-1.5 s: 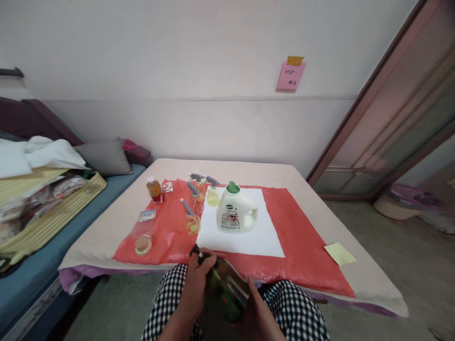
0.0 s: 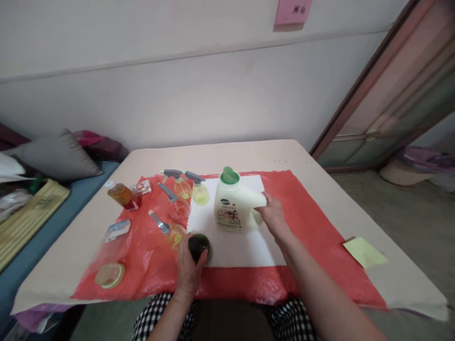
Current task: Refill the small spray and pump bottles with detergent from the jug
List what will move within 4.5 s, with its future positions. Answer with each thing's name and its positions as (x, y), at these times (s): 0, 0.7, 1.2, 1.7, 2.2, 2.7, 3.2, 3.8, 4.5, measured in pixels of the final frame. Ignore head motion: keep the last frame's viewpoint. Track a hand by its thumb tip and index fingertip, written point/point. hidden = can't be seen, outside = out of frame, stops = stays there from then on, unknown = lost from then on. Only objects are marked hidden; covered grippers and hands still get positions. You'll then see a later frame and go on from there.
black pump head with tube: (195, 245) (195, 243) (192, 239) stops
white detergent jug with green spout: (235, 203) (237, 192) stops
right hand: (252, 205)/(254, 202) (253, 237)/(253, 224) (268, 286)/(261, 271) (262, 287)/(262, 274) (264, 280)/(268, 267) (266, 280)/(270, 270) (274, 269)/(279, 264) (277, 267)/(283, 267) (273, 269)/(275, 270)

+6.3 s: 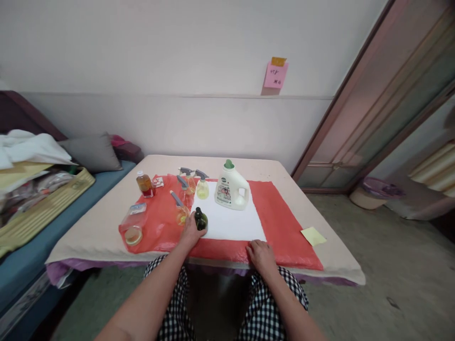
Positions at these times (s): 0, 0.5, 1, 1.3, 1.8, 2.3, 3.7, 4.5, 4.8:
dark green bottle: (201, 223) (204, 214) (207, 205) (205, 203) (203, 202) (203, 204) (203, 204) (203, 204) (206, 201)
black pump head with tube: (198, 213) (201, 205) (203, 198) (204, 194) stops
right hand: (249, 245)/(250, 248) (247, 245)/(248, 246) (241, 243)/(240, 242) (242, 241)/(240, 238) (243, 188)/(248, 184) (232, 195)/(232, 195) (229, 197)/(227, 214) (237, 190)/(236, 207) (228, 195)/(230, 209)

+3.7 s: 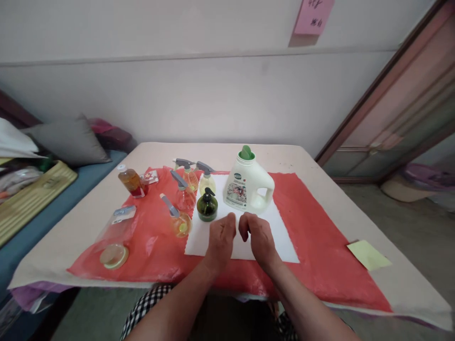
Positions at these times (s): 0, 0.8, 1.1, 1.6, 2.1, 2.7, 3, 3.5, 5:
dark green bottle: (207, 208) (207, 208) (211, 204) (239, 232) (242, 250) (225, 220) (217, 210) (218, 204) (217, 216)
black pump head with tube: (208, 194) (208, 194) (208, 195) (248, 217) (249, 212) (311, 193) (286, 206) (288, 213) hidden
white detergent jug with green spout: (246, 185) (246, 185) (246, 185) (246, 185) (246, 185) (246, 185) (246, 185) (247, 185) (299, 205)
right hand: (251, 211)/(247, 236) (262, 195)/(260, 224) (247, 203)/(250, 224) (240, 220)/(247, 221) (242, 221)/(249, 218) (305, 196)/(308, 197) (274, 203)/(277, 207) (259, 182)/(254, 178) (274, 211)/(285, 180)

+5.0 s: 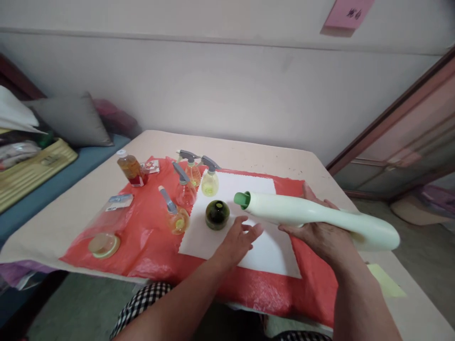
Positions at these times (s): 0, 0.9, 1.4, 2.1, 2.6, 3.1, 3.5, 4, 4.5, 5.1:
left hand: (258, 223)/(251, 220) (244, 204)/(245, 204) (241, 204)/(244, 205) stops
right hand: (282, 220)/(301, 187) (269, 220)/(282, 185) (264, 222)/(278, 185) (264, 222)/(273, 187) stops

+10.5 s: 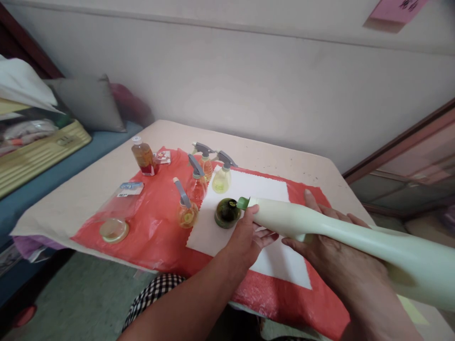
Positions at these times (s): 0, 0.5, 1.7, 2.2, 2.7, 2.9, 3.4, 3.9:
dark green bottle: (227, 214) (227, 214) (227, 214) (228, 210) (249, 216) (254, 215) (263, 216) (267, 221)
black pump head with tube: hidden hidden (300, 224) (328, 211) (317, 200) (291, 207) stops
white detergent jug with green spout: (342, 237) (342, 236) (282, 173) stops
left hand: (256, 206)/(264, 209) (258, 206)/(264, 209) (236, 193)/(234, 191) (235, 220)/(222, 192) (257, 229)/(250, 201) (266, 229)/(254, 201) (268, 227)/(265, 199) (273, 233)/(267, 203)
right hand: (288, 227)/(307, 191) (289, 232)/(308, 196) (298, 209)/(296, 209) (318, 212)/(317, 215) (309, 204)/(308, 192) (282, 211)/(282, 199) (277, 214)/(278, 198) (279, 212)/(284, 197)

